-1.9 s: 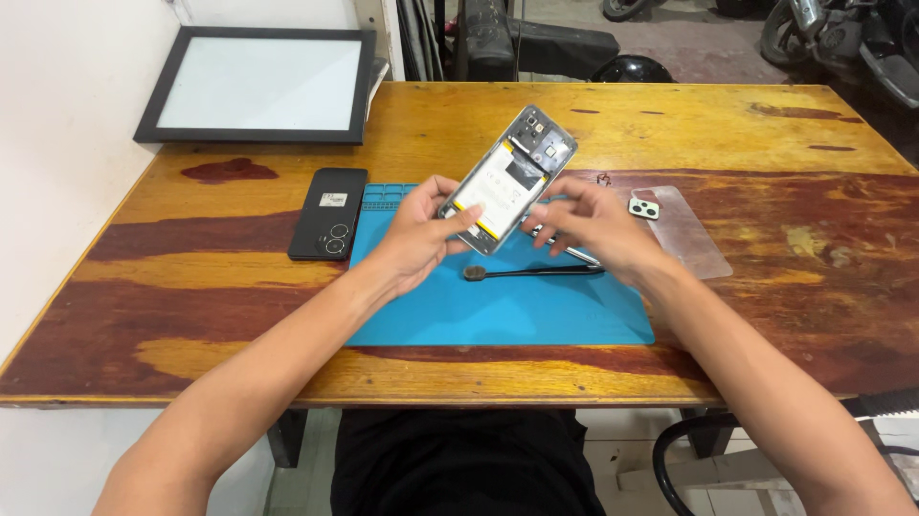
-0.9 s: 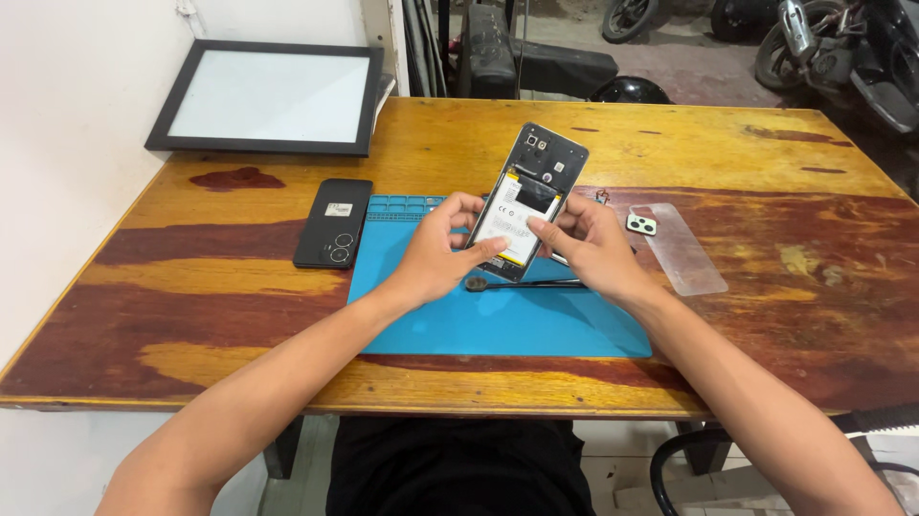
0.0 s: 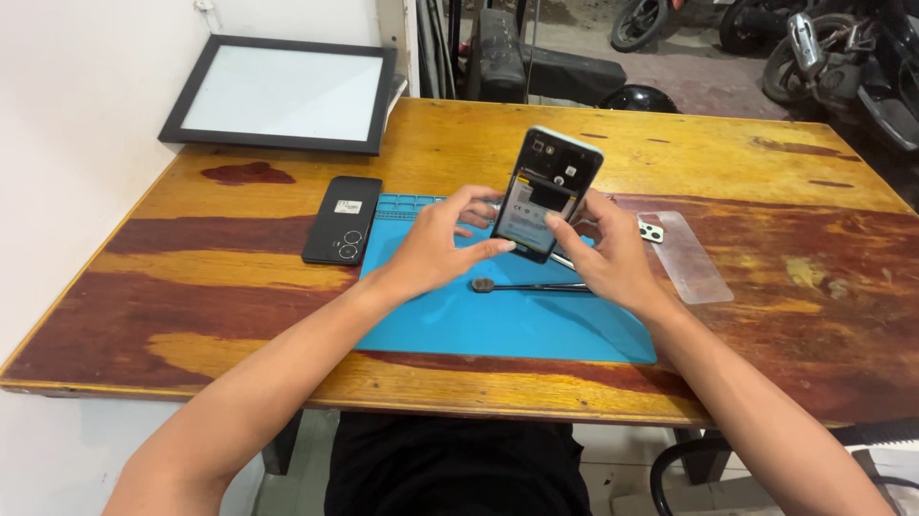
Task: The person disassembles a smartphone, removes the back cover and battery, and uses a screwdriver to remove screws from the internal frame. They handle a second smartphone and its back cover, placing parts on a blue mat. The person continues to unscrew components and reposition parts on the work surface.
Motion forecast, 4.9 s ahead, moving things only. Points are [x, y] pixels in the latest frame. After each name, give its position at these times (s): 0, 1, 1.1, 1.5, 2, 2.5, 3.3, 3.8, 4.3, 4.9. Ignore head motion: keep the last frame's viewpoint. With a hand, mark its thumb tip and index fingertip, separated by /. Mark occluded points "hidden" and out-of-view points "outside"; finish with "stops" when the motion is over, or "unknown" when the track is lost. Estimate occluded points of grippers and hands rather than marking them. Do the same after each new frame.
silver-framed opened smartphone: [546, 195] [410, 150] [417, 153] [418, 196] [434, 222] [476, 240] [503, 269] [503, 277] [497, 276] [491, 277]
pale camera lens cover: [650, 232] [650, 232] [650, 232] [650, 232] [647, 243] [645, 225] [648, 223] [594, 203] [495, 200] [486, 245]
left hand: [510, 248]/[497, 193] [399, 172]/[403, 155] [406, 172]/[417, 159] [408, 197]/[444, 172] [435, 195]/[457, 196] [475, 241]/[520, 218] [534, 327]/[525, 237] [538, 340]/[531, 242] [538, 334]/[525, 262] [525, 336]/[519, 284]
right hand: [551, 221]/[547, 200] [634, 242]/[666, 225] [645, 253]/[651, 219] [660, 267]/[671, 236] [647, 261]/[648, 236] [647, 230]/[639, 201] [639, 247]/[649, 216] [589, 221]/[596, 197] [504, 238]/[503, 188] [475, 281]/[490, 235]

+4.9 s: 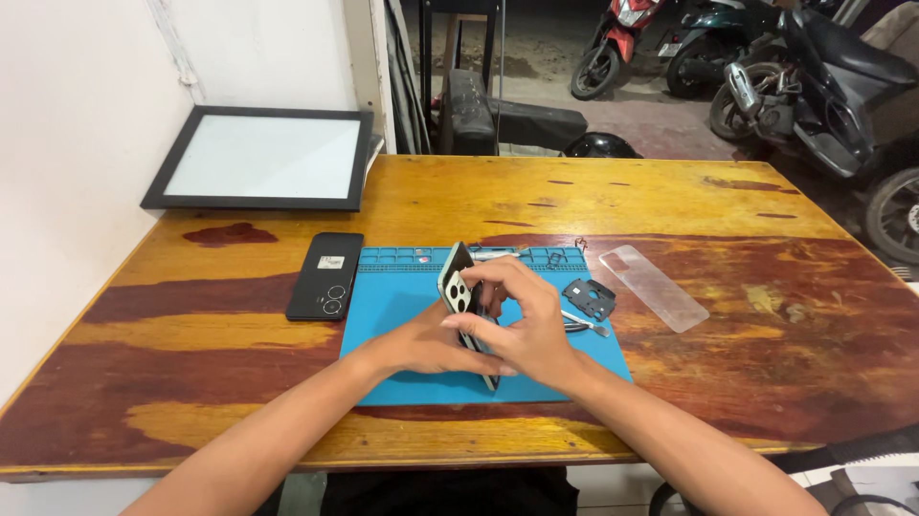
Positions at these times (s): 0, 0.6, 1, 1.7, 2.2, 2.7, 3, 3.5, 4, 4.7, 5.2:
pale camera lens cover: [458, 291] [461, 291] [457, 288] [454, 292] [453, 298] [456, 289] [455, 281] [442, 269] stops
transparent phone back cover: [653, 288] [653, 288] [653, 288] [653, 288] [653, 288] [653, 288] [653, 288] [657, 286] [649, 285] [641, 245] [451, 290]
left hand: [504, 371]/[495, 320] [502, 377]/[492, 329] [503, 374]/[488, 335] [498, 379]/[492, 340] [499, 378]/[491, 336] [499, 370]/[496, 322] [502, 369]/[496, 286] [497, 349]/[483, 277] [497, 350]/[484, 276] [499, 351]/[487, 283] [500, 346]/[485, 306]
right hand: [452, 320]/[464, 275] [453, 320]/[463, 270] [463, 306]/[456, 277] [462, 315]/[453, 267] [464, 320]/[453, 286] [461, 312]/[449, 270] [511, 244]/[505, 211] [630, 260]/[641, 232] [615, 282]/[639, 249] [627, 199]/[617, 194] [482, 260]/[467, 226]

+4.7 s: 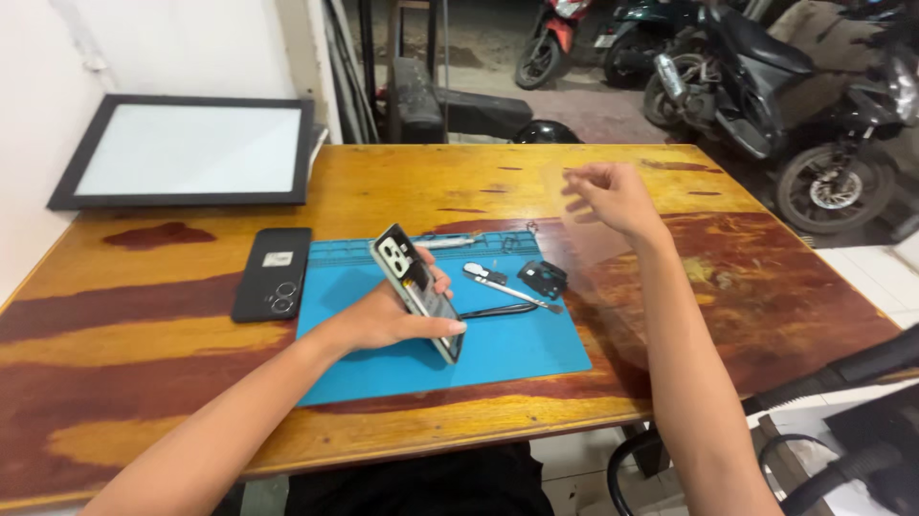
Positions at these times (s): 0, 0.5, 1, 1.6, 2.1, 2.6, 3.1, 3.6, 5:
pale camera lens cover: [395, 255] [396, 251] [400, 256] [399, 256] [399, 256] [399, 256] [403, 263] [402, 252] [418, 237]
transparent phone back cover: [589, 222] [427, 264] [430, 273] [421, 288] stops
left hand: [457, 333]/[443, 267] [458, 329]/[442, 289] [459, 334]/[454, 244] [459, 338]/[443, 243] [455, 342]/[436, 240] [452, 339]/[444, 240] [451, 342]/[462, 287] [420, 318]/[448, 300] [435, 269]/[456, 253]
right hand: [576, 181]/[566, 176] [437, 244]/[420, 211] [423, 279]/[422, 231] [407, 313]/[421, 258] [406, 310]/[420, 263] [404, 317]/[427, 264] [402, 325]/[432, 264] [414, 294]/[438, 253] [442, 242]/[429, 236]

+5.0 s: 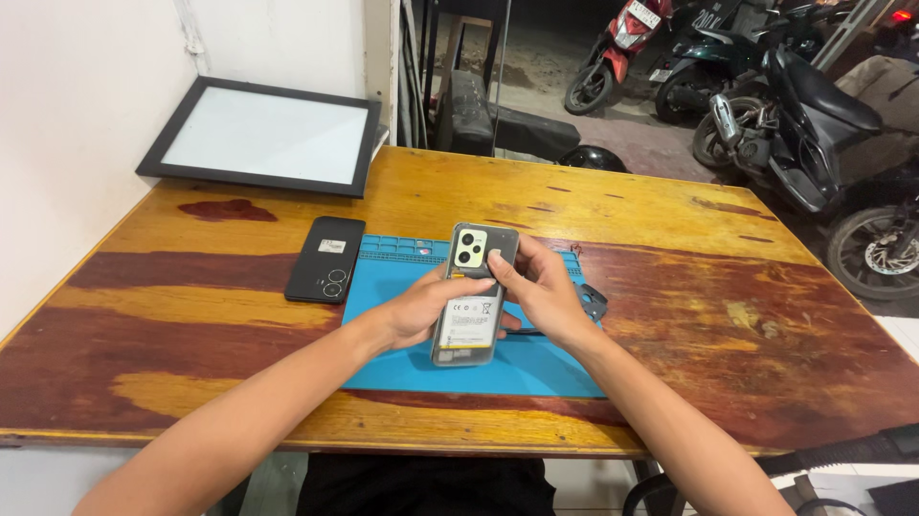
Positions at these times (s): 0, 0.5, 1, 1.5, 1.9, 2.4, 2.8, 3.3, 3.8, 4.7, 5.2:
silver-framed opened smartphone: [474, 295] [478, 297] [476, 307] [484, 318] [479, 315] [444, 258] [424, 246] [437, 250] [445, 245] [479, 236] [495, 252]
pale camera lens cover: [470, 248] [478, 245] [487, 259] [505, 282] [503, 273] [431, 207] [397, 204] [410, 202] [411, 199] [433, 214] [449, 240]
transparent phone back cover: [474, 295] [478, 297] [476, 307] [484, 318] [479, 315] [446, 258] [425, 246] [437, 250] [445, 245] [479, 236] [495, 252]
left hand: [484, 280]/[503, 267] [496, 293]/[511, 279] [491, 284]/[514, 298] [499, 341]/[526, 321] [470, 346]/[527, 313] [444, 254]/[466, 232] [434, 245]/[440, 222] [427, 256]/[463, 214] [440, 253]/[477, 219] [465, 245]/[461, 225] [461, 284]/[435, 169]
right hand: [494, 255]/[480, 248] [505, 247]/[494, 256] [512, 243]/[505, 258] [514, 255]/[528, 279] [510, 246]/[527, 271] [455, 350]/[462, 304] [457, 312]/[459, 296] [458, 289]/[488, 284] [475, 266]/[460, 273] [509, 249]/[500, 242] [522, 250]/[508, 246]

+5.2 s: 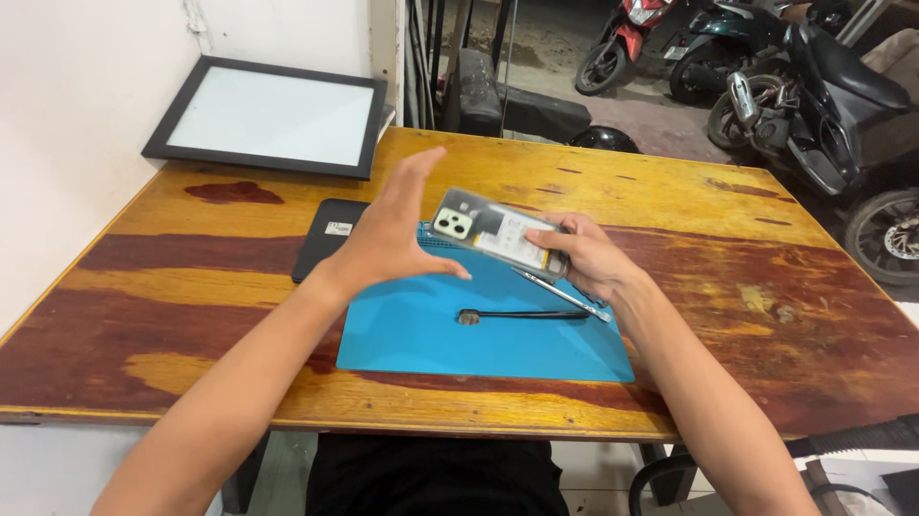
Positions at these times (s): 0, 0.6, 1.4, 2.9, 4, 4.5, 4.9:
silver-framed opened smartphone: [501, 235] [445, 251] [441, 256] [622, 225] [639, 264] [632, 272] [626, 276]
pale camera lens cover: [454, 224] [436, 237] [414, 254] [594, 207] [606, 234] stops
transparent phone back cover: [501, 235] [445, 251] [441, 256] [622, 225] [639, 264] [632, 272] [626, 276]
black phone back cover with sticker: [329, 234] [329, 234] [329, 234] [329, 234] [329, 234] [329, 234] [336, 252]
left hand: [466, 268]/[438, 149] [411, 252]/[437, 218] [429, 281]/[422, 228] [398, 185]/[374, 151] [392, 202]/[374, 187] [379, 225]/[341, 206] [367, 234]/[323, 204]
right hand: [529, 233]/[514, 229] [497, 238]/[492, 219] [466, 276]/[444, 249] [622, 246]/[627, 223] [608, 256]/[633, 252] [599, 262]/[615, 228] [606, 238]/[620, 229]

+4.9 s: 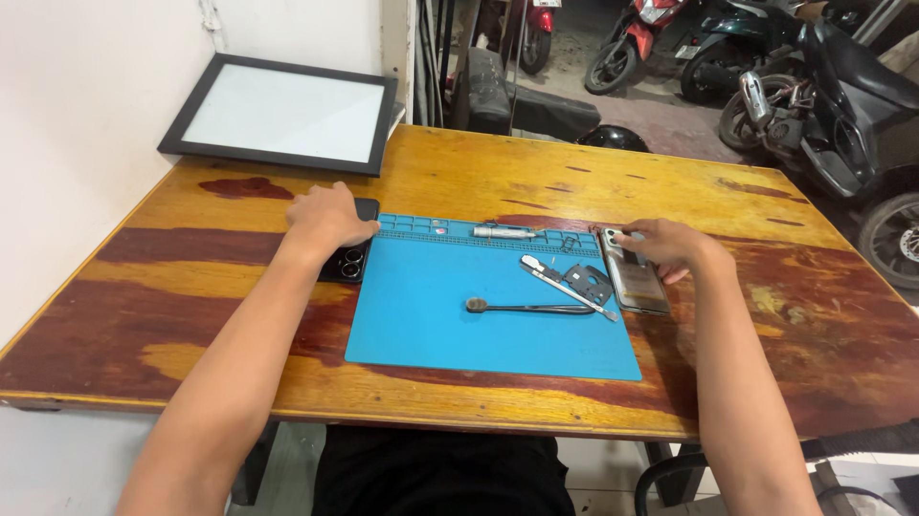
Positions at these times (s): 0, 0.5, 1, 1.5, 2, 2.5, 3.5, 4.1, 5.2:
black phone back cover with sticker: [350, 244] [420, 228] [475, 243] [609, 206] [647, 227] [646, 247] stops
black opened smartphone: hidden [338, 237] [338, 237] [338, 237] [338, 237] [344, 246] [347, 240] [410, 256] [456, 290]
left hand: [378, 230]/[337, 200] [449, 239]/[435, 182] [488, 289]/[514, 200] [437, 215]/[416, 158] [391, 245]/[333, 212] [372, 247]/[334, 226] [371, 251]/[342, 234] [413, 289]/[413, 232] [471, 330]/[484, 272]
right hand: [615, 238]/[629, 230] [614, 235]/[640, 219] [519, 254]/[508, 219] [661, 209]/[651, 187] [690, 232]/[678, 215] [665, 225]/[666, 228] [550, 259]/[547, 248] [552, 293]/[549, 280] [517, 246]/[510, 224]

